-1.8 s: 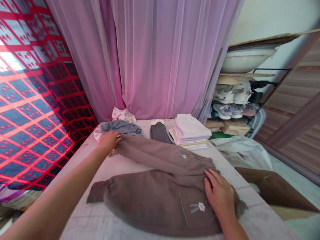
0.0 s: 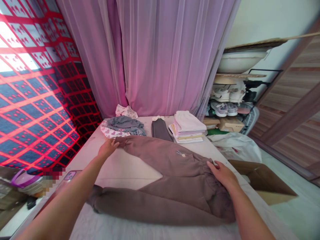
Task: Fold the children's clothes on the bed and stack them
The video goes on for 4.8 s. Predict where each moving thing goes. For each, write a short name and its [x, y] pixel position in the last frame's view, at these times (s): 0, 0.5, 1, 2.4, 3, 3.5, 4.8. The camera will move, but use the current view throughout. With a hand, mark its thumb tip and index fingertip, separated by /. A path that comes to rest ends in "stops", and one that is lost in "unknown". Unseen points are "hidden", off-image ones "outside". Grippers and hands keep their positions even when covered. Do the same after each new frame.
gray-brown children's sweatpants: [170, 177] [166, 175] [165, 173] [172, 179] [164, 176] [161, 174] [161, 179]
right hand: [208, 160]/[212, 162] [201, 153]/[202, 152] [198, 155]/[201, 151] [194, 156]/[198, 157] [182, 148]/[179, 146] [177, 149]/[177, 150] [155, 167]/[154, 158]

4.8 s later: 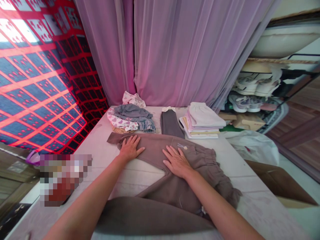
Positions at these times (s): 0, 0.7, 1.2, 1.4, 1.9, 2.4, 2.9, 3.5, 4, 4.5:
gray-brown children's sweatpants: [169, 175] [169, 175] [169, 175] [169, 175] [169, 175] [169, 175] [169, 175] [168, 182] [167, 175] [169, 175]
left hand: [144, 147]/[141, 138] [143, 146]/[139, 138] [151, 172]/[149, 157] [151, 172]/[149, 157] [150, 172]/[149, 158] [151, 174]/[149, 160] [151, 174]/[149, 159] [156, 188]/[152, 166] [153, 188]/[154, 172] [148, 187]/[151, 175]
right hand: [164, 161]/[162, 151] [187, 166]/[187, 156] [186, 165]/[186, 155] [186, 165]/[186, 155] [187, 165]/[186, 156] [188, 167]/[187, 158] [188, 166]/[187, 157] [169, 175]/[164, 175] [167, 169]/[166, 171] [179, 170]/[175, 170]

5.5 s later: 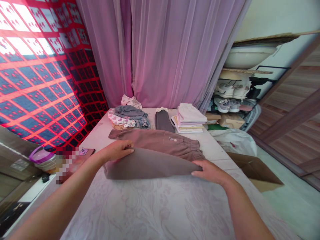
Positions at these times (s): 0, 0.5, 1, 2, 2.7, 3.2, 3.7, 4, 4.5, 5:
gray-brown children's sweatpants: [158, 153] [158, 143] [158, 144] [166, 159] [164, 159] [161, 157] [164, 157] [164, 157] [160, 158] [161, 157]
left hand: [132, 151]/[128, 152] [131, 131]/[131, 127] [132, 133]/[133, 130] [124, 140]/[122, 144] [146, 148]/[146, 147] [149, 149]/[151, 144] [160, 160]/[160, 150] [156, 158]/[158, 151] [118, 149]/[116, 150] [118, 145]/[115, 145]
right hand: [193, 172]/[188, 167] [183, 137]/[184, 135] [185, 139]/[184, 140] [202, 141]/[200, 144] [204, 154]/[203, 152] [200, 143]/[199, 142] [180, 159]/[177, 152] [169, 165]/[166, 158] stops

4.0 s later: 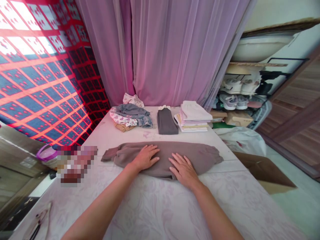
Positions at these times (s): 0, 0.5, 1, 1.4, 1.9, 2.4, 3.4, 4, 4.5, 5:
left hand: [158, 158]/[160, 151] [120, 149]/[118, 149] [120, 145]/[117, 144] [119, 146]/[117, 148] [117, 147]/[114, 149] [149, 166]/[150, 158] [168, 195]/[170, 189] [167, 197]/[172, 178] [173, 188]/[176, 181] [172, 184]/[174, 181]
right hand: [171, 165]/[168, 158] [171, 167]/[168, 159] [171, 166]/[169, 160] [171, 167]/[169, 160] [171, 167]/[168, 160] [172, 166]/[169, 160] [184, 153]/[181, 152] [185, 154]/[182, 151] [193, 154]/[191, 149] unknown

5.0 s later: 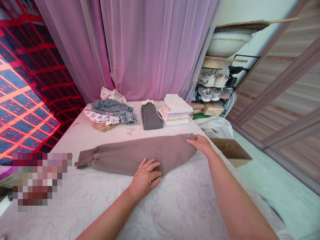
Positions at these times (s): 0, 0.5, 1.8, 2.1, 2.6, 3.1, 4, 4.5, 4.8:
gray-brown children's sweatpants: [147, 151] [147, 147] [142, 153] [142, 153] [142, 153] [140, 153] [138, 155] [140, 154] [141, 153]
left hand: [160, 179]/[162, 175] [161, 171]/[164, 163] [148, 160]/[148, 148] [136, 154]/[136, 146] [126, 155]/[128, 146] unknown

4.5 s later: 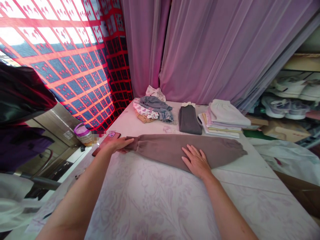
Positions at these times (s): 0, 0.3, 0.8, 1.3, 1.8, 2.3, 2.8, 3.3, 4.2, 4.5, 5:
left hand: [134, 139]/[132, 141] [133, 137]/[132, 138] [139, 138]/[139, 131] [162, 151]/[160, 140] [161, 151]/[160, 141] [161, 151]/[161, 142] [159, 150]/[160, 146] [158, 150]/[160, 147] [160, 155]/[161, 147] stops

